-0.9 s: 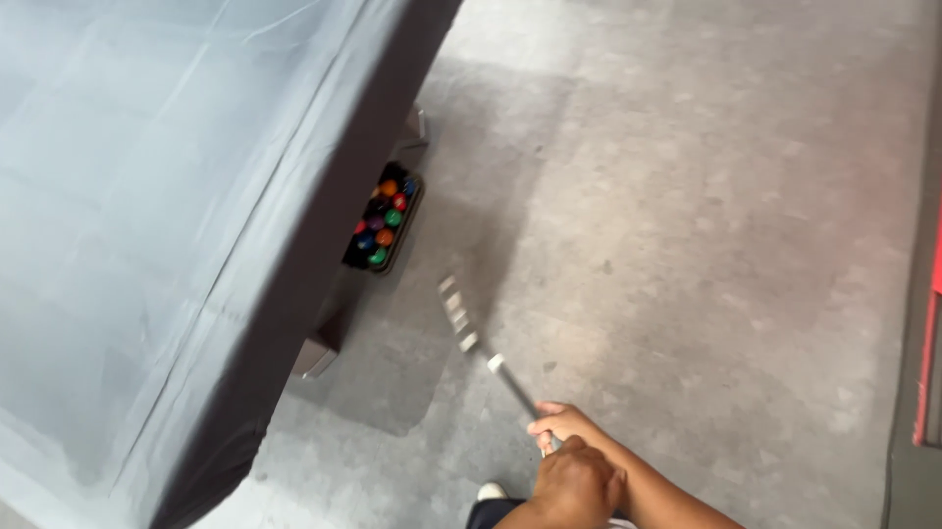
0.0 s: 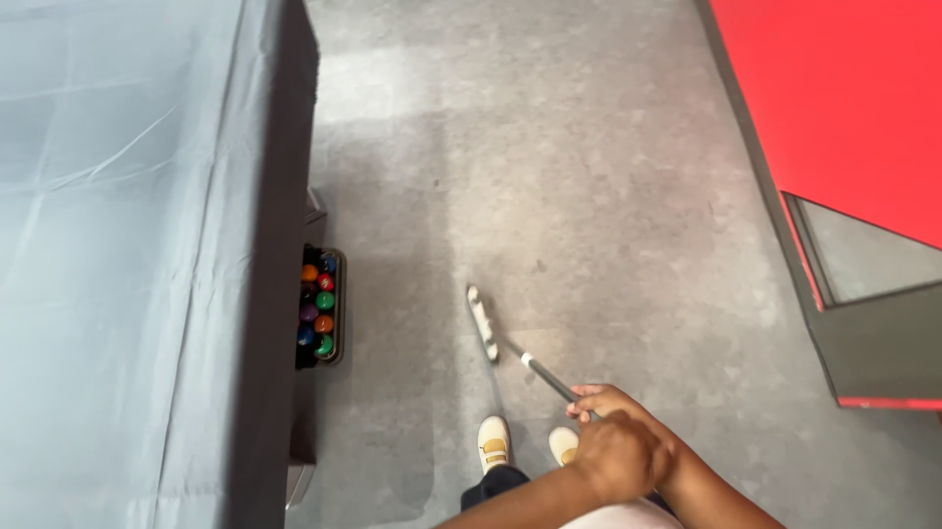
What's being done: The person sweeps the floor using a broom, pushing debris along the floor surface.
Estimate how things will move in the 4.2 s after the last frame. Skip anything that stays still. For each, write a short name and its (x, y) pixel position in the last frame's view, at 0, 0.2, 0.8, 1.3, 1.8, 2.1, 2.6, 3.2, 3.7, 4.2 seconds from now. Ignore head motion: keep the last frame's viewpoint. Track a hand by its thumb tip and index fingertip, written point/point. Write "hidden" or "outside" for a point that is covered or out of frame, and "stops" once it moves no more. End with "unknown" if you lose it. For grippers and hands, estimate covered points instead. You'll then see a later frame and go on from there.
broom with grey handle and white head: (528, 360) (529, 342) (553, 359) (573, 508) (532, 426) (540, 407) (507, 440) (563, 434) (552, 469) (588, 439)
left hand: (668, 450)/(645, 460) (637, 421)/(620, 430) (585, 484)/(573, 457) outside (468, 506)/(452, 479) (463, 523)/(449, 489) (477, 429)/(455, 454) (504, 505)/(523, 513) (492, 502)/(489, 491) (495, 520)/(488, 487)
right hand: (577, 407)/(575, 394) (562, 387)/(562, 380) (573, 402)/(559, 400) (537, 504)/(524, 502) (485, 425)/(477, 437) (490, 425)/(478, 435) (471, 415)/(461, 416) (512, 458)/(507, 453) (490, 443)/(484, 449) (498, 493)/(538, 454)

